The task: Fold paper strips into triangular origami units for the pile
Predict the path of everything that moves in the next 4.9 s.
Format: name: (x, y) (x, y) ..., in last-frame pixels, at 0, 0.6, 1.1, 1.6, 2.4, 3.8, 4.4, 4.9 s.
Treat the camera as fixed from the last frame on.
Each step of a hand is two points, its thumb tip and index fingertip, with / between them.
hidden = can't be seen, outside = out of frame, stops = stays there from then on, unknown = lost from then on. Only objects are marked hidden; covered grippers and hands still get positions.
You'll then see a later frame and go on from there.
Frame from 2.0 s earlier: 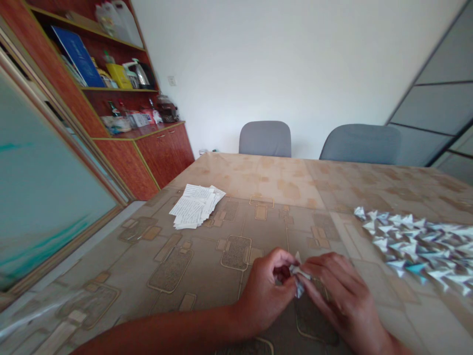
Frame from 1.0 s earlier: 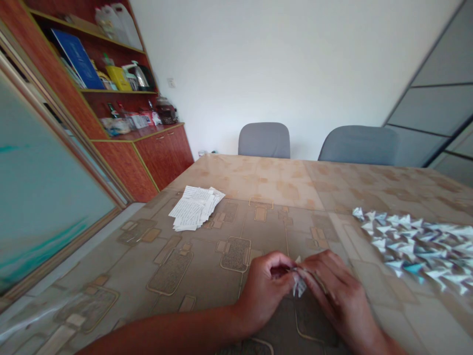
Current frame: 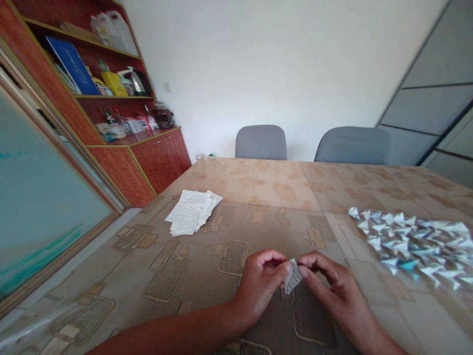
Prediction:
left hand: (296, 265)/(291, 271) (298, 272)/(294, 276) (295, 270)/(291, 276) (295, 271)/(292, 277) (295, 271)/(293, 277) (297, 278)/(295, 281) (298, 281)/(295, 277) (296, 281)/(288, 271)

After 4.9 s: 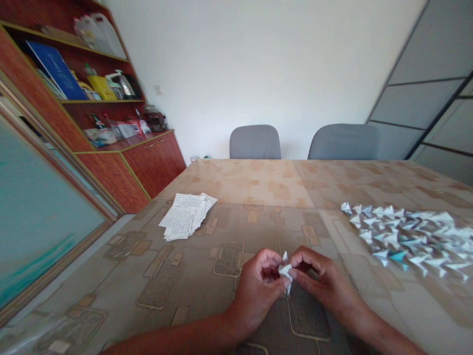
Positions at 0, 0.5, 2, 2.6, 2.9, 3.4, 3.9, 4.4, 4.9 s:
small folded printed paper piece: (286, 273) (285, 270) (288, 274) (288, 275) (293, 266) (293, 265) (290, 268) (294, 269) (296, 268)
left hand: (290, 279)/(283, 270) (288, 279)/(280, 266) (295, 270)/(289, 281) (290, 264)/(288, 278) (296, 274)/(293, 277) (298, 275)/(294, 281) (284, 275)/(285, 268) (291, 291)/(294, 279) (291, 292)/(291, 280)
right hand: (288, 269)/(293, 278) (287, 266)/(292, 277) (289, 267)/(292, 274) (292, 259)/(296, 271) (295, 256)/(299, 267) (297, 255)/(300, 264) (297, 261)/(303, 270) (303, 263)/(304, 267) (311, 262)/(307, 263)

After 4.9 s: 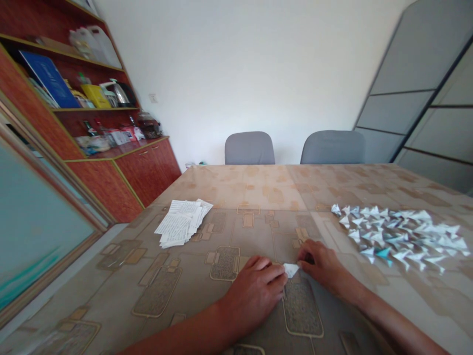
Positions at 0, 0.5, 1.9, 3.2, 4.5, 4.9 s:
small folded printed paper piece: (290, 269) (291, 269) (290, 270) (280, 274) (283, 271) (283, 271)
left hand: (286, 293)/(286, 282) (285, 291)/(284, 286) (286, 292)/(292, 281) (279, 295)/(280, 284) (277, 297)/(278, 287) (278, 291)/(283, 280)
right hand: (305, 263)/(301, 265) (299, 249)/(301, 257) (298, 266)/(296, 263) (286, 267)/(287, 269) (290, 272)/(286, 266) (294, 274)/(287, 266)

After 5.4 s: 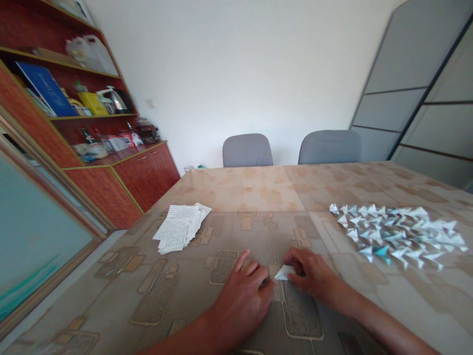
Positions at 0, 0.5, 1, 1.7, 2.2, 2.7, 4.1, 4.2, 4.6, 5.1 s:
small folded printed paper piece: (284, 273) (282, 270) (284, 282) (290, 283) (290, 283) (288, 285) (283, 289) stops
left hand: (272, 292)/(271, 292) (279, 289)/(274, 275) (283, 289)/(273, 291) (289, 304)/(286, 299) (288, 307)/(288, 300) (287, 307)/(286, 301) (280, 316)/(276, 317) (278, 313)/(272, 319) (275, 301)/(274, 300) (272, 300)/(269, 303)
right hand: (295, 276)/(289, 270) (291, 270)/(296, 275) (292, 274)/(291, 280) (306, 275)/(297, 276) (306, 274)/(297, 275) (296, 275)/(290, 272) (287, 276)/(283, 280) (287, 278)/(283, 281) (288, 288)/(282, 281) (296, 285)/(287, 281)

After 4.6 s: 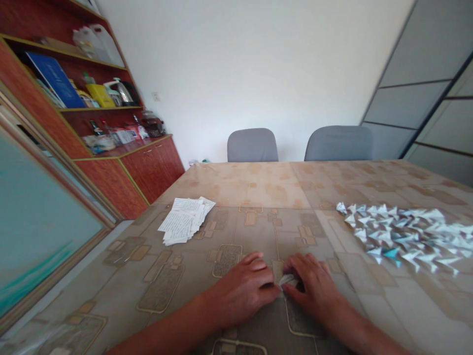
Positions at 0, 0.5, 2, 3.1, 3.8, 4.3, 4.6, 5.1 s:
small folded printed paper piece: (287, 283) (286, 283) (277, 261) (286, 272) stops
left hand: (278, 297)/(276, 296) (275, 296)/(271, 298) (275, 262)/(268, 261) (278, 265)/(282, 265) (279, 262)/(277, 266) (282, 272)/(282, 266) (281, 271)/(281, 268) (279, 268)/(280, 273)
right hand: (291, 284)/(285, 277) (299, 282)/(290, 277) (291, 276)/(291, 267) (295, 264)/(290, 264) (290, 277)/(283, 273) (292, 271)/(283, 267) (291, 271)/(286, 271) (289, 270)/(285, 276)

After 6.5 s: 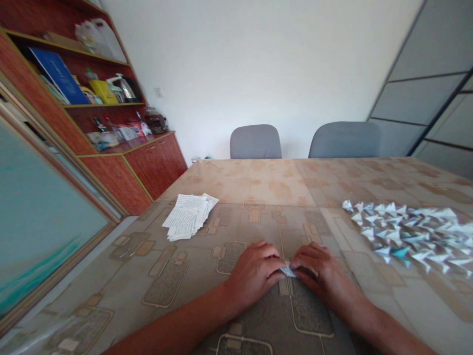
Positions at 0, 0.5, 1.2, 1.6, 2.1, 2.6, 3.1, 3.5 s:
left hand: (288, 275)/(286, 272) (285, 265)/(282, 268) (280, 261)/(274, 259) (290, 273)/(292, 269) (284, 265)/(288, 265) (289, 269)/(286, 269) (285, 267)/(279, 265) (285, 267)/(278, 259)
right hand: (293, 268)/(292, 274) (294, 267)/(294, 274) (299, 265)/(302, 268) (303, 264)/(305, 271) (299, 268)/(299, 270) (302, 269)/(299, 274) (298, 267)/(302, 271) (301, 267)/(298, 269)

